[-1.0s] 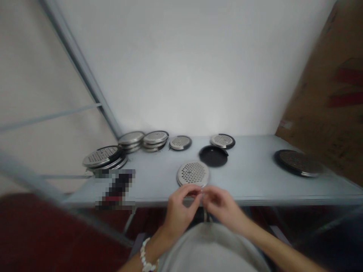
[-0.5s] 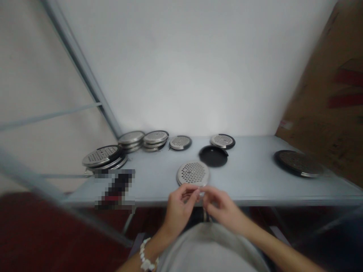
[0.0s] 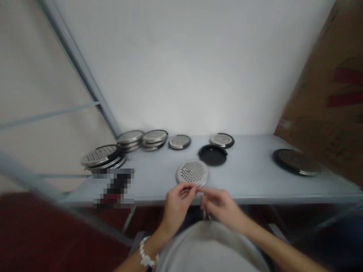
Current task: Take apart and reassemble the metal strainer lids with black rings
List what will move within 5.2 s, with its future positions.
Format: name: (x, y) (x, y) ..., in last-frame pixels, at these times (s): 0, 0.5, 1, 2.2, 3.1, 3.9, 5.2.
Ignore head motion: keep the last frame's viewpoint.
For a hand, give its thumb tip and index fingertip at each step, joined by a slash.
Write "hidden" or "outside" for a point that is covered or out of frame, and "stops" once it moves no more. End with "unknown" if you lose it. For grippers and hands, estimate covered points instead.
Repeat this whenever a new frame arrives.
left hand: (196, 188)/(196, 187) (203, 194)/(203, 197) (208, 202)/(207, 203) (206, 196)/(209, 199) (203, 197)/(208, 204) (203, 210)/(207, 215) (206, 204)/(210, 210)
right hand: (203, 203)/(193, 193) (203, 195)/(205, 198) (211, 196)/(210, 199) (207, 196)/(203, 195) (208, 198)/(205, 198) (208, 201)/(205, 202) (205, 195)/(207, 198)

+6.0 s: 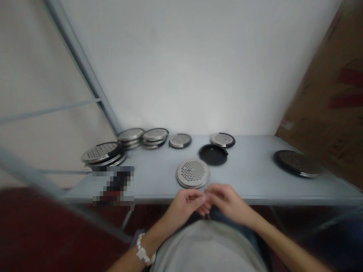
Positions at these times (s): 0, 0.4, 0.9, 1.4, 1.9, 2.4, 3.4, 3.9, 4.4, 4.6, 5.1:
left hand: (209, 199)/(210, 204) (208, 201)/(209, 204) (205, 203)/(208, 203) (204, 204)/(208, 204) (202, 199)/(205, 200) (199, 199)/(204, 200) (200, 200)/(200, 205) (204, 196)/(204, 198) (204, 197)/(203, 203) stops
right hand: (204, 194)/(209, 205) (206, 195)/(210, 206) (206, 196)/(208, 206) (206, 195)/(208, 206) (206, 193)/(205, 203) (210, 197)/(204, 196) (209, 202)/(208, 208) (208, 189)/(207, 196) (203, 191)/(206, 199) (206, 187)/(209, 195) (205, 189)/(208, 199)

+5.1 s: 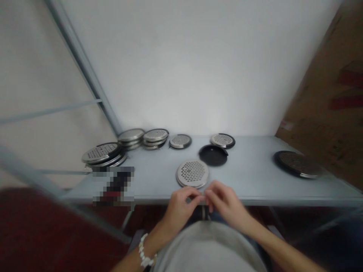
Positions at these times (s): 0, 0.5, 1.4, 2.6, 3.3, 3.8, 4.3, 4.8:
perforated metal lid with blue underside: (193, 174) (193, 174) (193, 174) (193, 174) (197, 187) (196, 178) (194, 176) (210, 171)
small metal clip: (204, 194) (204, 194) (204, 195) hidden hidden (219, 179) (216, 179) hidden
left hand: (202, 197)/(203, 201) (202, 196)/(204, 202) (201, 196)/(203, 200) (196, 191)/(195, 179) (197, 204)/(196, 177) (190, 180)/(185, 174) (186, 177)/(180, 172) (199, 179)/(204, 176)
right hand: (205, 190)/(208, 200) (205, 192)/(208, 202) (205, 196)/(206, 205) (209, 184)/(213, 195) (217, 174)/(220, 187) (219, 172)/(218, 184) (217, 174)/(215, 180) (230, 145)/(225, 146)

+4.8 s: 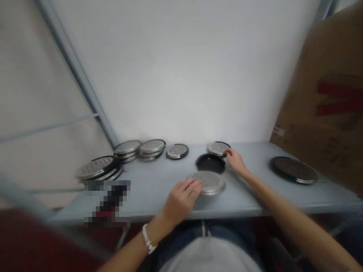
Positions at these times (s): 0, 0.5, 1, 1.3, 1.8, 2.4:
perforated metal lid with blue underside: (206, 182) (209, 169) (209, 166) (209, 165) (207, 163) (195, 166)
black round plastic base: (210, 163) (209, 159) (209, 162) (209, 162) (208, 162) (199, 164)
left hand: (197, 191)/(202, 187) (206, 181)/(207, 177) (207, 180)/(208, 174) (206, 176)/(208, 171) (203, 174)/(205, 168) (188, 160)/(186, 160)
right hand: (227, 154)/(222, 155) (215, 153)/(216, 155) (216, 155)/(217, 157) (216, 155)/(217, 157) (216, 154)/(216, 157) (211, 154)/(209, 160)

